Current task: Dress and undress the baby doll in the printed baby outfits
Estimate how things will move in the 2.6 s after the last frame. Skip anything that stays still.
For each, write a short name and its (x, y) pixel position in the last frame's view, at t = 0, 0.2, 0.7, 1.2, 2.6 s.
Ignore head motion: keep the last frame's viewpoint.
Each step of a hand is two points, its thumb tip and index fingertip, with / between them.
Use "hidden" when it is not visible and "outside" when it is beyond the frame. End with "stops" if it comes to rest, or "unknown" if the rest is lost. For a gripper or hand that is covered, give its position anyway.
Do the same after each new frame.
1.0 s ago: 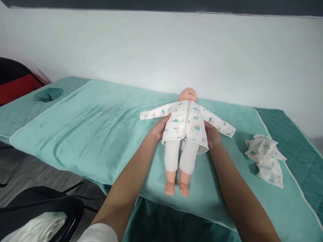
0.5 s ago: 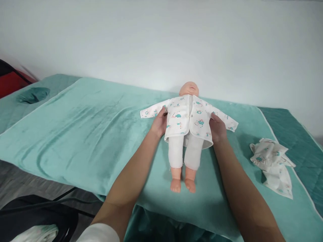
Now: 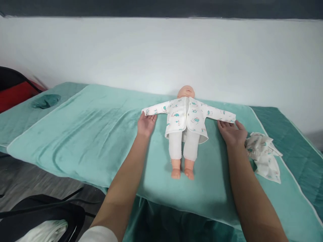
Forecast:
printed baby jacket: (186, 114) (187, 115) (187, 115) (188, 113) (200, 116)
printed baby pants: (264, 155) (264, 155) (263, 148) (227, 176) (233, 171)
left hand: (144, 111)/(148, 110) (142, 116)/(142, 114) (157, 134)/(157, 130) (179, 139)/(184, 129) (164, 135)/(163, 136)
right hand: (234, 122)/(231, 118) (235, 131)/(237, 126) (250, 159)/(252, 150) (216, 148)/(220, 147) (206, 139)/(208, 142)

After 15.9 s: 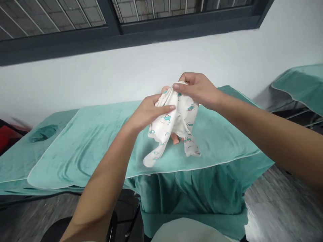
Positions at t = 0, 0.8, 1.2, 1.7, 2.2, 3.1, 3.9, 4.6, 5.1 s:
printed baby pants: (174, 120) (169, 137) (177, 143) (174, 138) (178, 137) (182, 145) (180, 133) (178, 128) (177, 127)
left hand: (176, 105)/(168, 105) (168, 119)/(168, 117) (181, 140)/(181, 126) (176, 138)/(178, 124) (176, 125)/(177, 122) (188, 133)/(187, 133) (180, 122)/(179, 120) (174, 118)/(173, 116) (171, 121)/(171, 118)
right hand: (170, 84)/(182, 90) (176, 134)/(179, 129) (178, 104)/(181, 110) (172, 109)/(168, 114) (179, 123)/(177, 118) (189, 134)/(187, 130) (185, 121)/(184, 118) (184, 116)/(183, 114) (184, 117)/(183, 115)

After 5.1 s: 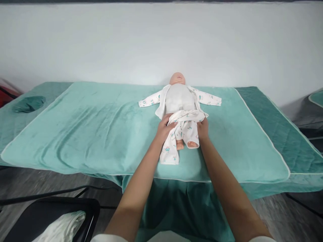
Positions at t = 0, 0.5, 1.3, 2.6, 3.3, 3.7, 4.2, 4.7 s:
left hand: (177, 122)/(177, 118) (175, 123)/(173, 122) (176, 122)/(172, 123) (174, 126)/(176, 123) (173, 113)/(168, 116) (173, 113)/(171, 113) (178, 121)/(176, 118) (173, 115)/(172, 115)

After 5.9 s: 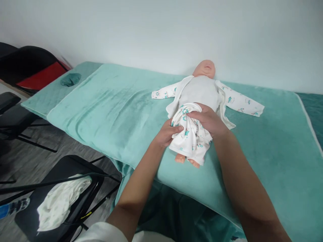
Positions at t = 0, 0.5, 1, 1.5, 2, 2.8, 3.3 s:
printed baby pants: (190, 134) (188, 139) (189, 138) (189, 136) (191, 149) (193, 160) (189, 158)
left hand: (185, 128)/(188, 122) (176, 118)/(182, 122) (178, 121)/(183, 121) (182, 124)/(184, 121) (183, 149)/(184, 146) (183, 171)/(185, 168) (173, 163)/(173, 162)
right hand: (186, 114)/(184, 111) (182, 129)/(179, 126) (186, 131)/(182, 126) (183, 122)/(179, 117) (180, 136)/(182, 134) (191, 139)/(192, 139) (188, 140)/(192, 139)

